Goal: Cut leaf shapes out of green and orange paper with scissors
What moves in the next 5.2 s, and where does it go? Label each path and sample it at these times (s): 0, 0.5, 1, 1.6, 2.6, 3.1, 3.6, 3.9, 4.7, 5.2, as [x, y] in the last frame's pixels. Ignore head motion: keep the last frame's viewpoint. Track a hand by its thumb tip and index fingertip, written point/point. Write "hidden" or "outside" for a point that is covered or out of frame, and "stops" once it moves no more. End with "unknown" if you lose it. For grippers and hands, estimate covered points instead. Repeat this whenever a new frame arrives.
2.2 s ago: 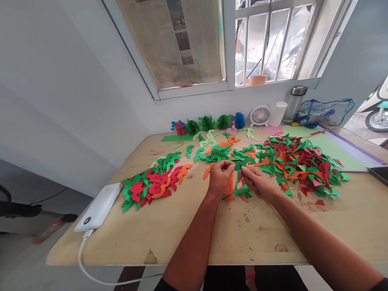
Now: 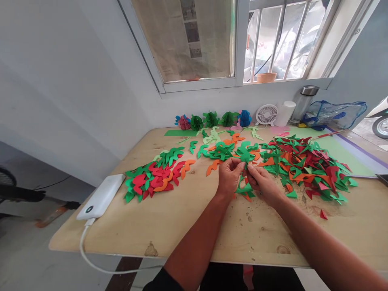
green paper leaf cutout: [244, 152] [243, 152] [244, 152] [244, 153] [245, 155] [245, 156] [244, 155] [245, 155] [243, 161] [238, 160]
small scissors: [247, 169] [247, 168] [246, 168] [246, 168] hidden hidden hidden hidden [256, 166] [256, 165]
left hand: [248, 161]/[243, 167] [248, 161]/[243, 167] [247, 163]/[242, 167] [245, 162]/[242, 166] [247, 164]/[242, 168] [244, 162]/[242, 166] [245, 162]/[243, 166] [244, 162]/[243, 166] [242, 161]/[239, 164] [237, 160]/[234, 165]

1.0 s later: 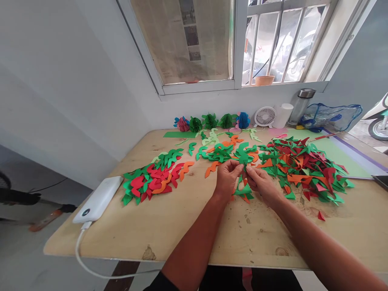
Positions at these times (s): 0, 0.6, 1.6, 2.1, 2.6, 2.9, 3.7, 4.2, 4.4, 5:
green paper leaf cutout: [242, 154] [242, 154] [244, 157] [244, 158] [243, 157] [244, 157] [242, 162] [237, 161] [226, 157] hidden
small scissors: [245, 170] [244, 170] hidden hidden hidden hidden [254, 168] [255, 167] [258, 165] [258, 166]
left hand: [246, 164]/[241, 169] [244, 164]/[240, 168] [245, 165]/[241, 169] [243, 164]/[241, 168] [243, 164]/[241, 168] [243, 164]/[241, 168] [240, 163]/[238, 166] [235, 161]/[233, 167] [231, 160]/[228, 166] [235, 182]/[233, 174]
right hand: [246, 167]/[247, 180] [245, 166]/[247, 180] [245, 166]/[249, 180] [245, 166]/[248, 181] [245, 166]/[247, 181] [245, 166]/[246, 181] [244, 168]/[247, 175] [246, 167]/[251, 175] stops

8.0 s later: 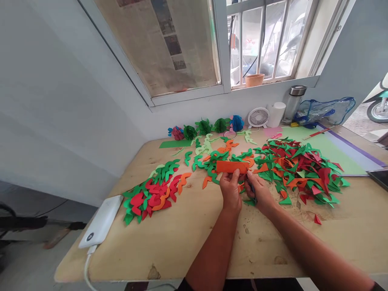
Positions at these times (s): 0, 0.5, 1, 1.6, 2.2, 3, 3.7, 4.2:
left hand: [240, 168]/[238, 168] [240, 168]/[239, 168] [241, 169]/[239, 168] [240, 168]/[239, 170] [240, 167]/[239, 171] [239, 168]/[238, 169] [243, 170]/[244, 174] [243, 170]/[242, 179]
right hand: [247, 171]/[249, 188] [248, 171]/[247, 184] [249, 171]/[245, 182] [248, 171]/[244, 182] [247, 171]/[244, 182] [245, 172]/[245, 184] [246, 172]/[245, 186] [246, 172]/[246, 187]

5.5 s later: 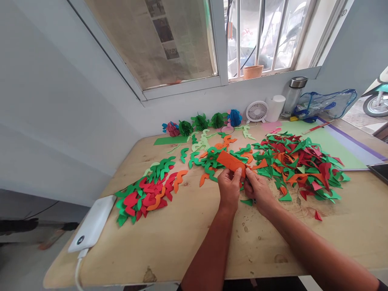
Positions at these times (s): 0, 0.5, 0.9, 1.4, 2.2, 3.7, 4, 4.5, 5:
orange paper strip: [232, 163] [231, 163] [232, 160] [232, 161] [233, 160] [238, 159] [239, 160] [241, 160] [243, 160]

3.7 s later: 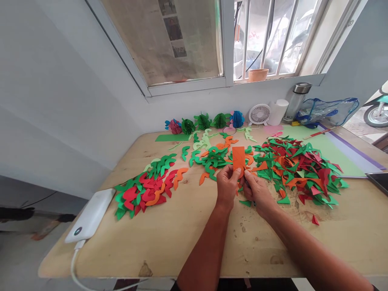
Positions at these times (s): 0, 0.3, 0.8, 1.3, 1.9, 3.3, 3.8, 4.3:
small scissors: [245, 179] [245, 179] [245, 179] [245, 179] [245, 180] [246, 183] [252, 188] [253, 188]

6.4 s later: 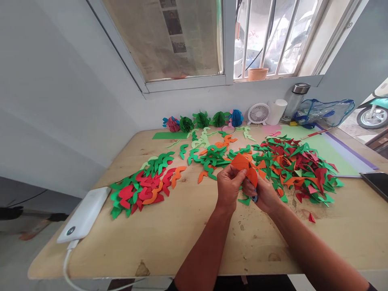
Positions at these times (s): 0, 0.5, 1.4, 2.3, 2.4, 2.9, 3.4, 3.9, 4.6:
left hand: [248, 170]/[244, 174] [249, 169]/[244, 175] [248, 169]/[244, 175] [248, 170]/[244, 176] [247, 170]/[244, 176] [246, 170]/[244, 173] [244, 169]/[239, 175] [240, 166]/[237, 169] [242, 167]/[238, 172]

